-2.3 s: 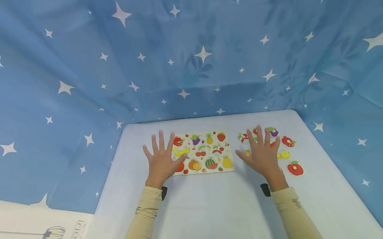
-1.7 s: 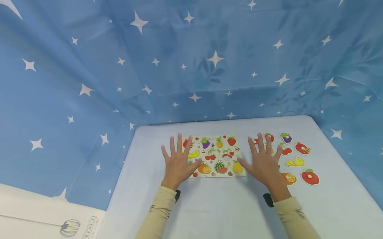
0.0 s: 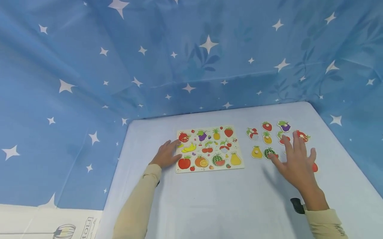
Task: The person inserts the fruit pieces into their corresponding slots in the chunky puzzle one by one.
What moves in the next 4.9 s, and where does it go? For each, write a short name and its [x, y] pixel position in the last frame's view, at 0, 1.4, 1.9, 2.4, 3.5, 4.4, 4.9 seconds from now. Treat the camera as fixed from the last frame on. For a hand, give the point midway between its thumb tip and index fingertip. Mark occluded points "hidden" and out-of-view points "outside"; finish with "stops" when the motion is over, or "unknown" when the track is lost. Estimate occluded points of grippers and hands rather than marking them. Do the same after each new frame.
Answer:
red pomegranate puzzle piece: [302, 136] [302, 136] [301, 137] [300, 137] [257, 123] [201, 131] [184, 137]
right hand: [281, 146] [313, 117] unknown

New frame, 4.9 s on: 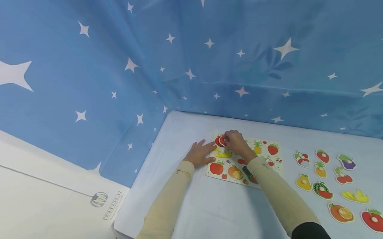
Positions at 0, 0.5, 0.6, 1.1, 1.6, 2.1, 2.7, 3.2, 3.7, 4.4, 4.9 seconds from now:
purple eggplant puzzle piece: [347, 163] [347, 163] [347, 163] [347, 163] [347, 163] [347, 163] [347, 163] [347, 163] [349, 160] [347, 160] [329, 148]
right hand: [228, 140] [223, 140] [223, 140] [221, 139] [235, 135] [266, 138] [311, 148] [349, 157] [359, 159] [359, 161] [339, 151]

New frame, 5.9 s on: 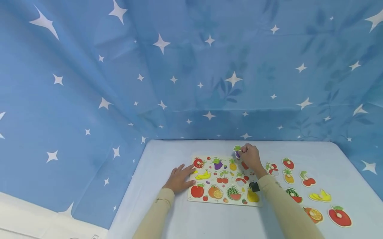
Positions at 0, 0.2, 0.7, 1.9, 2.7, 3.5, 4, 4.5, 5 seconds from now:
purple eggplant puzzle piece: [238, 153] [228, 154] [216, 163] stops
right hand: [245, 153] [236, 154] [223, 161] [226, 153] [251, 150] [282, 158] [291, 170] [294, 176] [294, 175]

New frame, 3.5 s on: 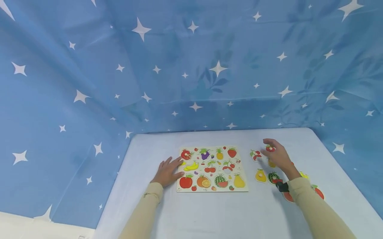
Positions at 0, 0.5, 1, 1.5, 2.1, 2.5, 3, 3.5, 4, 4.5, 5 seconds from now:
pineapple puzzle piece: [272, 163] [272, 163] [271, 160] [270, 160] [248, 154] [232, 153] [220, 154] stops
right hand: [265, 145] [273, 156] [276, 162] [275, 161] [255, 153] [238, 153] [227, 153] [224, 154] [223, 153] [231, 145] [245, 147]

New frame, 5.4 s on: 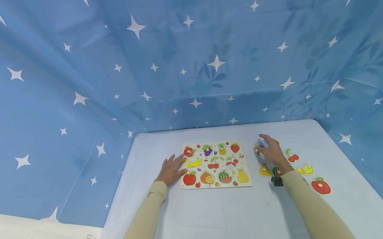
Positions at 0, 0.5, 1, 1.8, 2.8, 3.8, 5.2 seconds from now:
red strawberry puzzle piece: [276, 143] [276, 143] [274, 142] [274, 143] [247, 140] [234, 147] [235, 146]
right hand: [262, 141] [274, 141] [279, 142] [279, 142] [252, 140] [240, 148] [277, 147]

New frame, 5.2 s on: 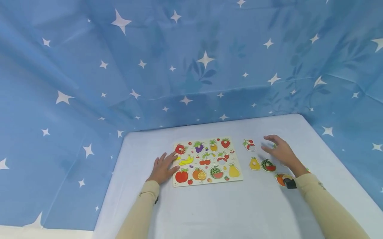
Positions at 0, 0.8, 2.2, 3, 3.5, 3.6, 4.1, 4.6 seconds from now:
yellow banana puzzle piece: hidden [290, 163] [261, 154] [211, 154] [192, 157] [189, 158] [183, 161] hidden
right hand: [267, 142] [296, 160] [270, 154] [219, 152] [201, 154] [199, 155] [192, 159] unknown

